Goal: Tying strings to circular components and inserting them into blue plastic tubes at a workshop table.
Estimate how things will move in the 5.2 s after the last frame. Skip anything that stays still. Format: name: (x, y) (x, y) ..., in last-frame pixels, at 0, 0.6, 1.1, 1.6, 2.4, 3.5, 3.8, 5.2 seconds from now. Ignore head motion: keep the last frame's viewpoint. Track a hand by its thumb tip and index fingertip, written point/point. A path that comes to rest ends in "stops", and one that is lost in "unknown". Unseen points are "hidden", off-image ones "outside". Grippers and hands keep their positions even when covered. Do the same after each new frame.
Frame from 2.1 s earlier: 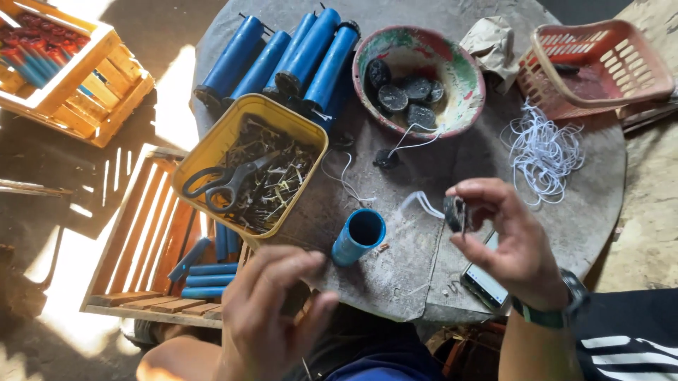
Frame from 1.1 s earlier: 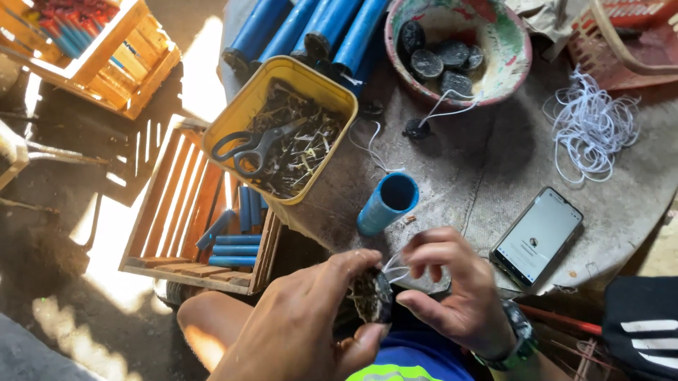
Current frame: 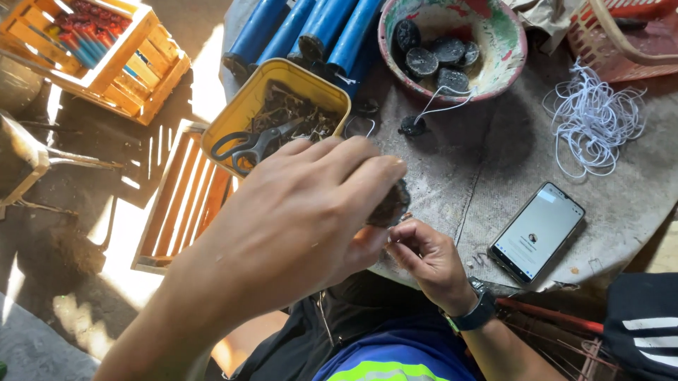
black round disc: (390, 203) (410, 216) hidden hidden (415, 264) (409, 241) stops
short white string loop: (390, 239) hidden hidden hidden (429, 260) (382, 267) (374, 264) (361, 273)
left hand: (381, 228)/(386, 186) (383, 208)/(381, 205) (386, 206)/(388, 194) (372, 197)/(370, 198) (398, 287)/(389, 257) (364, 272)/(361, 271) (357, 265)/(356, 266) (341, 266)/(342, 272)
right hand: (390, 244)/(386, 244) (386, 241)/(413, 257) (376, 246)/(399, 262) (383, 248)/(389, 242) (452, 259)/(440, 261) (397, 269)/(391, 264) (391, 266)/(384, 259) (375, 274)/(372, 266)

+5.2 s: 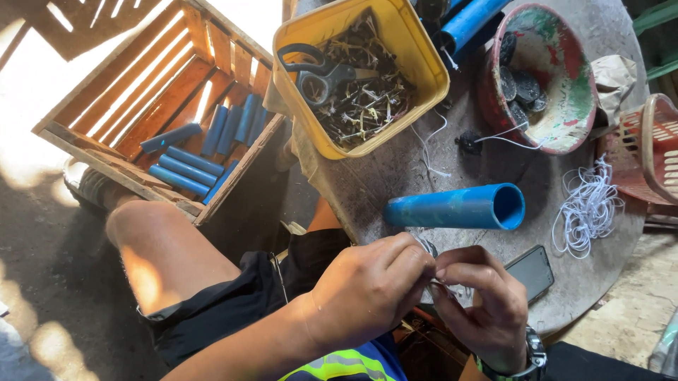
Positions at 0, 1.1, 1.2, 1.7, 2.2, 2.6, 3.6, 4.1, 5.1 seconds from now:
left hand: (429, 269)/(422, 275) (426, 287)/(427, 280) (426, 289)/(433, 283) (419, 273)/(415, 283) (421, 278)/(425, 274) (426, 288)/(427, 276) (424, 291)/(427, 282) (426, 285)/(423, 278) (418, 286)/(419, 272)
right hand: (435, 284)/(443, 278) (441, 293)/(452, 287) (443, 294)/(454, 287) (444, 283)/(443, 277) (439, 293)/(450, 290) (446, 284)/(444, 279) (447, 292)/(448, 287) (437, 291)/(447, 285) (436, 289)/(440, 275)

